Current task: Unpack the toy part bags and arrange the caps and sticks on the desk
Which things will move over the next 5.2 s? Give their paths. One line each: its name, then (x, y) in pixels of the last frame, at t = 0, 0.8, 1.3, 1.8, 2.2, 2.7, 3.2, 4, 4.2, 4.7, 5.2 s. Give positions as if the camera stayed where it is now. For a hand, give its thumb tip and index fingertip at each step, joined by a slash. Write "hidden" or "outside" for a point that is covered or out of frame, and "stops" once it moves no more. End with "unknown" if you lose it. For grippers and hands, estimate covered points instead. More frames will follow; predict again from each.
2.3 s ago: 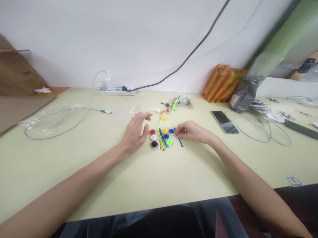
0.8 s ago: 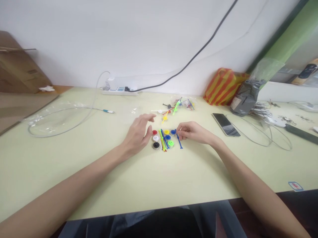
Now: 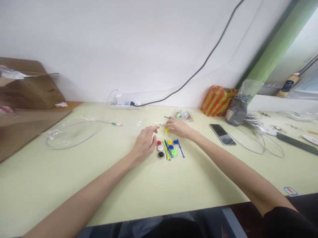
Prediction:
yellow plastic stick: (166, 130) (165, 138) (168, 138) (168, 140) (171, 144) (179, 127) (192, 144) (183, 146) (183, 147) hidden hidden
yellow round cap: (166, 129) (165, 136) (168, 135) (168, 140) (171, 141) (164, 145) (164, 145) (165, 145) (165, 145) (168, 144) (169, 145)
left hand: (155, 136)/(161, 129) (165, 141)/(166, 133) (164, 142)/(169, 137) (167, 143)/(165, 138) (168, 143)/(168, 144) (166, 146)/(164, 145) (165, 146)/(163, 145) (166, 147)/(164, 145) (166, 147)/(164, 145) (168, 147)/(170, 132) (170, 150)/(171, 132)
right hand: (169, 131)/(166, 130) (165, 139)/(165, 136) (166, 137)/(169, 138) (167, 141)/(168, 138) (170, 141)/(171, 143) (179, 131)/(179, 132) (190, 138)/(191, 141) (188, 145)/(185, 147) (187, 145)/(184, 147) (166, 143)/(164, 146) (166, 146)/(164, 147)

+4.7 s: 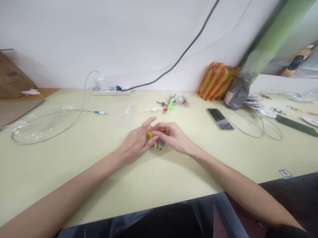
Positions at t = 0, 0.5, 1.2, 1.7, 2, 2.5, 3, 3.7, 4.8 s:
yellow round cap: (150, 134) (151, 136) (172, 134) (169, 135) stops
white plastic stick: (152, 109) (152, 109) (152, 109) (152, 109) (152, 109) (152, 109) (150, 108) (152, 127) (167, 123)
white round cap: (155, 110) (155, 110) (155, 110) (155, 110) (155, 110) (155, 110) (153, 108) (150, 131) (155, 135)
left hand: (156, 137)/(158, 119) (159, 140)/(158, 119) (153, 136)/(158, 117) (154, 136)/(161, 118) (154, 136)/(160, 118) (152, 132)/(156, 115) (142, 123)/(143, 110) (154, 133)/(153, 130) (157, 137)/(154, 133)
right hand: (152, 133)/(150, 137) (150, 136)/(150, 138) (175, 136)/(174, 138) (173, 135)/(169, 136) (172, 132)/(170, 132) (174, 122)/(170, 124) (154, 110)/(151, 108) (149, 131)/(155, 133) (158, 129)/(160, 131)

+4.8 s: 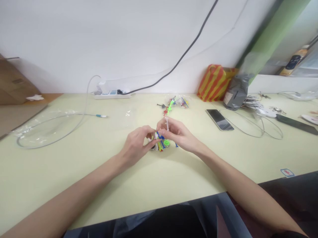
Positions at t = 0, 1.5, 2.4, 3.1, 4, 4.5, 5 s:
white plastic stick: (167, 125) (178, 132) (182, 133) (184, 136) (182, 132) (178, 138) (178, 139)
white round cap: (156, 136) (174, 142) stops
left hand: (158, 139)/(155, 135) (150, 133)/(155, 125) (151, 134)/(155, 128) (149, 135)/(156, 130) (149, 135)/(157, 136) stops
right hand: (158, 131)/(161, 132) (175, 142)/(174, 143) (181, 126)/(180, 128) (181, 133)/(181, 134) (178, 130)/(178, 132) (175, 135)/(175, 135) (175, 133)/(175, 135)

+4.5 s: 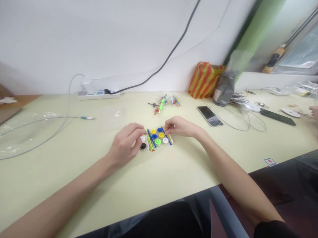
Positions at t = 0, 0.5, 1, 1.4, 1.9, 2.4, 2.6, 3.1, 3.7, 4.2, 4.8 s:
red plastic stick: (158, 109) (158, 109) (158, 109) (158, 109) (154, 112) (134, 133) (143, 135) (153, 147) (168, 118) (168, 129) (168, 134)
red round cap: (157, 110) (157, 110) (157, 110) (157, 110) (153, 112) (133, 133) (142, 136) (151, 148) (141, 139) stops
left hand: (139, 136)/(147, 136) (139, 136)/(147, 136) (138, 136)/(147, 136) (136, 135)/(145, 136) (132, 133)/(141, 133) (141, 132)/(140, 128) (147, 137)/(144, 136) (154, 150)/(150, 151) (143, 139)/(143, 139) stops
right hand: (166, 134)/(167, 134) (166, 132)/(167, 134) (165, 130)/(166, 132) (167, 121)/(164, 120) (157, 112)/(154, 116) (137, 131)/(140, 134) (143, 135)/(146, 138) (148, 146)/(157, 145) (165, 119)/(167, 120) (164, 129)/(170, 131) (166, 130)/(171, 133)

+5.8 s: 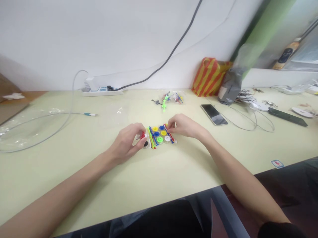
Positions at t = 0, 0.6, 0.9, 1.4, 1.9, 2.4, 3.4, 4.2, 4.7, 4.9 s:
red round cap: (143, 136) (144, 135) (147, 133) (144, 133) (162, 116) (172, 124) stops
green plastic stick: (164, 102) (164, 102) (164, 102) (164, 102) (164, 102) (164, 102) (164, 102) (164, 101) (146, 127) (148, 131)
green round cap: (164, 106) (164, 106) (164, 106) (164, 106) (164, 106) (164, 106) (164, 106) (164, 103) (147, 132) (149, 138)
left hand: (144, 138)/(145, 136) (147, 137)/(146, 136) (150, 137)/(151, 130) (148, 136)/(150, 123) (147, 134)/(144, 111) (143, 133)/(152, 122) (143, 133)/(152, 125) (142, 130)/(149, 121) (149, 136)/(148, 133) (151, 142)/(149, 142)
right hand: (170, 131)/(169, 133) (167, 124)/(169, 128) (151, 131)/(152, 133) (145, 135)/(145, 133) (165, 119)/(163, 120) (174, 124)/(171, 125) (175, 120)/(173, 120) (165, 107)/(165, 109) (145, 133)/(152, 135) (146, 137)/(153, 139)

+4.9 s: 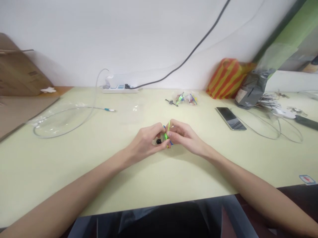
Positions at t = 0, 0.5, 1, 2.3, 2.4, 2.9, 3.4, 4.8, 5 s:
green plastic stick: (168, 129) (183, 122) (188, 120) (191, 118) (191, 117) (191, 117) (191, 120) hidden hidden
green round cap: (166, 136) (168, 139) (163, 130) (165, 132) stops
left hand: (167, 140)/(165, 140) (165, 140)/(165, 141) (162, 132)/(160, 132) (163, 134)/(160, 134) (163, 134)/(160, 134) (163, 134)/(160, 135) (163, 134)/(160, 134) (165, 134)/(162, 126) (165, 135)/(163, 126)
right hand: (166, 134)/(170, 137) (175, 123)/(177, 128) (182, 118)/(183, 123) (194, 121)/(191, 122) (195, 119)/(191, 121) (195, 119)/(190, 120) (187, 123)/(185, 124) (167, 133)/(165, 131) (164, 133)/(164, 132)

